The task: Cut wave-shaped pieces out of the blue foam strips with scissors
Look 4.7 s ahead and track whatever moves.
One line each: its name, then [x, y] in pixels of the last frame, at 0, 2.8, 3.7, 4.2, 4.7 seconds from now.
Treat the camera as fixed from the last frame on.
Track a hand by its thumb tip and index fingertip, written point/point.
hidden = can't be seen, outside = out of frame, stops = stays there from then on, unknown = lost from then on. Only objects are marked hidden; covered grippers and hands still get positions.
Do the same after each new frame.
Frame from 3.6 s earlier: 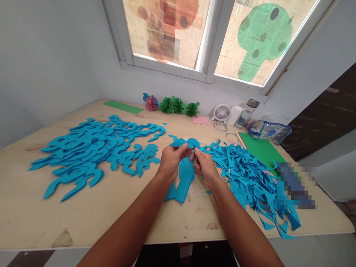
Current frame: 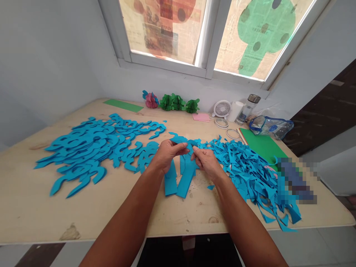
left hand: [191, 144]/[186, 146] [188, 144]/[180, 140] [193, 144]/[186, 147] [194, 144]/[186, 147] [192, 143]/[187, 144]

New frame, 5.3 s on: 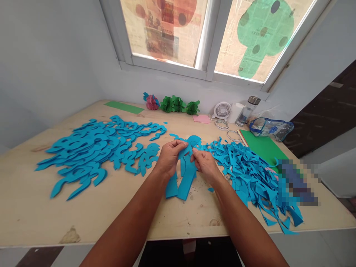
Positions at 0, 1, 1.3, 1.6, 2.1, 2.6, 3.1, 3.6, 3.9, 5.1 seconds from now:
right hand: [192, 148]/[191, 162] [194, 148]/[191, 162] [195, 147]/[194, 162] [194, 148]/[196, 163] [193, 150]/[191, 164] [193, 151]/[190, 164] [192, 150]/[190, 164] [193, 150]/[191, 163] [193, 149]/[191, 163] [195, 149]/[198, 165]

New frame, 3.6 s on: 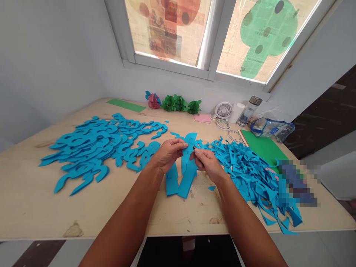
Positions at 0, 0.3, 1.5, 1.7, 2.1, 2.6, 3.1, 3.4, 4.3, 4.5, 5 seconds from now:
wavy blue foam piece: [189, 146] [191, 146] [192, 148] [192, 148] [192, 146] [193, 146] [195, 145] [196, 143] [195, 142] [195, 142] [194, 145]
small black scissors: [196, 154] [196, 155] [198, 155] [198, 155] [198, 155] [198, 155] [200, 155] [202, 156] [203, 155] [204, 155] [204, 145]
left hand: [191, 145]/[184, 149] [193, 147]/[186, 150] [192, 144]/[188, 148] [192, 144]/[187, 148] [193, 144]/[187, 148] [193, 144]/[189, 147] [195, 144]/[190, 147] [196, 146]/[191, 147] [198, 147]/[193, 149] [197, 146]/[192, 148] [194, 145]/[190, 147]
right hand: [195, 149]/[192, 162] [195, 148]/[192, 161] [196, 147]/[199, 163] [196, 148]/[197, 163] [196, 147]/[196, 161] [197, 146]/[201, 161] [196, 145]/[201, 160] [197, 144]/[202, 159] [199, 144]/[201, 158] [197, 145]/[201, 158] [197, 148]/[200, 151]

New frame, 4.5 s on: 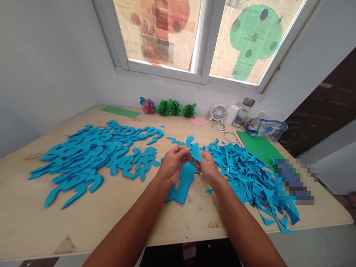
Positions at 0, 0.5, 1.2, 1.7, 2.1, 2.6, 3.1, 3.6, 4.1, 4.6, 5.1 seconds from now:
small black scissors: [199, 158] [199, 149] [197, 154] stops
left hand: [192, 149]/[187, 152] [189, 149]/[185, 151] [184, 148]/[179, 146] [188, 148]/[185, 145] [189, 147]/[185, 145] [190, 148]/[185, 147] stops
right hand: [192, 149]/[197, 161] [192, 151]/[196, 154] [195, 145]/[191, 158] [192, 147]/[189, 161] stops

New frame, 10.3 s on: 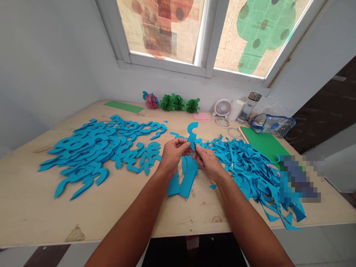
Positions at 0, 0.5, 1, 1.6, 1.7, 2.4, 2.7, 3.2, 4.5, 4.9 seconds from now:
small black scissors: [197, 151] [197, 151] [197, 151] [197, 152] [197, 152] [197, 151] [198, 151] [199, 151] [208, 144] [204, 145]
right hand: [195, 144]/[193, 158] [195, 144]/[194, 159] [195, 144]/[194, 159] [195, 145]/[195, 159] [195, 145]/[194, 159] [195, 144]/[195, 159] [195, 144]/[196, 158] [196, 143]/[196, 157] [198, 146]/[200, 148] [196, 149]/[198, 152]

